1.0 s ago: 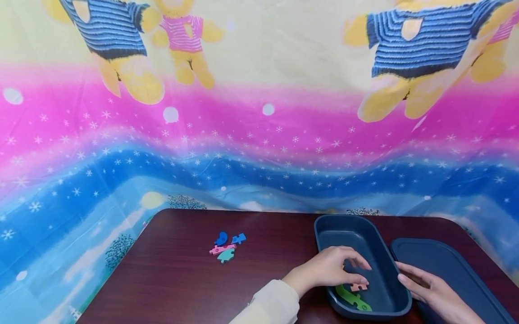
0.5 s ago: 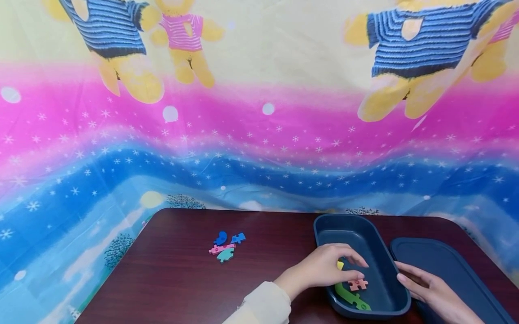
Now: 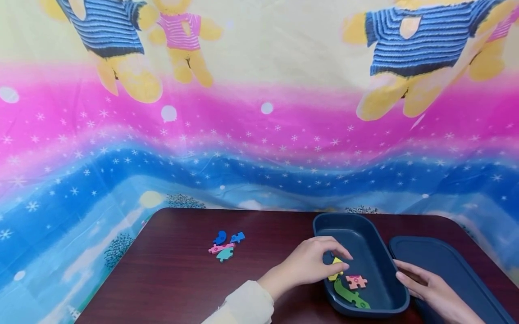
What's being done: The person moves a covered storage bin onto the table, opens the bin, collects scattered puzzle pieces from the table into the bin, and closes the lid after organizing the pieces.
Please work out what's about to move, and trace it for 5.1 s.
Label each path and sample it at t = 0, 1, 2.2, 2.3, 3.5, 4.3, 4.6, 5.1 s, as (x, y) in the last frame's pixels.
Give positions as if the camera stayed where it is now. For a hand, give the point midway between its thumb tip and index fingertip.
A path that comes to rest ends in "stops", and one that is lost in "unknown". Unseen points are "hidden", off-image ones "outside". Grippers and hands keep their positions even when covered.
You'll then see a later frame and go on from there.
left hand: (353, 265) (322, 258) (279, 258) (276, 258) (241, 250) (233, 252) stops

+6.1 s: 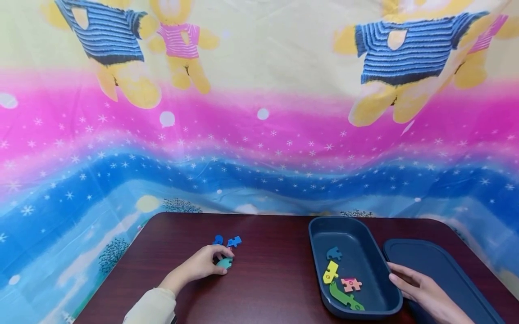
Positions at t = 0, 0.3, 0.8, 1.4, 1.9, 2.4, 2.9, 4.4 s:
teal green puzzle piece: (225, 263) (225, 263) (228, 262) (234, 263) (243, 264) (254, 266) (263, 264) (291, 261)
left hand: (233, 266) (234, 266) (236, 264) (242, 265) (251, 266) (262, 269) (273, 267) (301, 262)

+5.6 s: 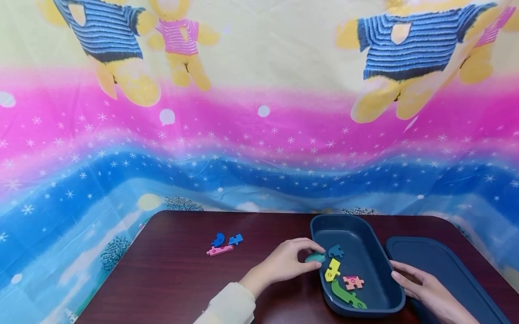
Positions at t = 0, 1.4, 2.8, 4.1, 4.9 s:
teal green puzzle piece: (315, 258) (331, 253) (325, 261) stops
left hand: (326, 259) (342, 255) (329, 250) (284, 248) (255, 246)

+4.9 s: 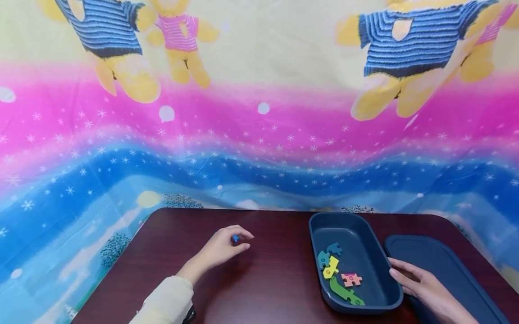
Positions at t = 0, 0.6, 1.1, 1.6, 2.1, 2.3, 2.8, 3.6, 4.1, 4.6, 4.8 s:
long pink puzzle piece: (221, 246) (221, 246) (221, 246) (221, 246) (221, 246) (221, 246) (223, 247) (221, 252) (229, 249) (243, 248) (249, 247)
left hand: (254, 244) (242, 244) (233, 246) (229, 247) (228, 247) (229, 247) (227, 248) (225, 255) (232, 251) (246, 250) (252, 250)

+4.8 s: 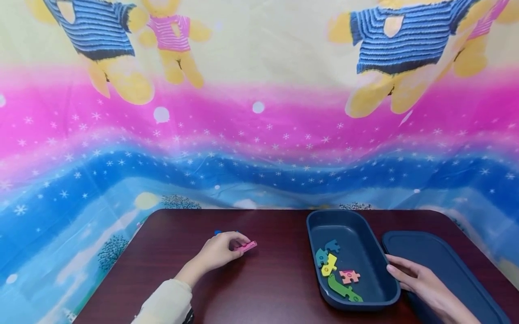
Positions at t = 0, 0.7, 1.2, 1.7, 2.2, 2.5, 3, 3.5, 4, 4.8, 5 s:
long pink puzzle piece: (246, 247) (271, 244) (291, 243) (305, 242) (321, 244) (331, 247) (345, 251) (350, 256) (353, 256) (350, 262) (350, 262)
left hand: (249, 249) (274, 246) (295, 245) (310, 245) (325, 248) (335, 251) (348, 255) (354, 259) stops

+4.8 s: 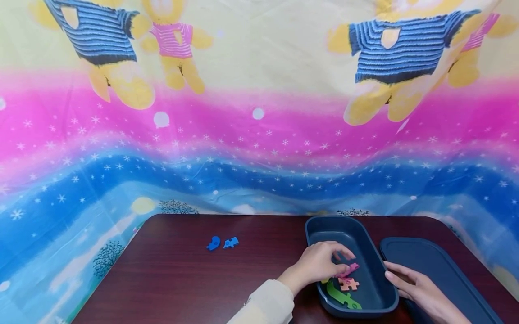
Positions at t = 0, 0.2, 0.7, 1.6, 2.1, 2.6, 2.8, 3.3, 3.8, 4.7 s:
left hand: (356, 265) (355, 262) (351, 259) (315, 248) (299, 248) (284, 249) (277, 248) (262, 247) (249, 245) (241, 242)

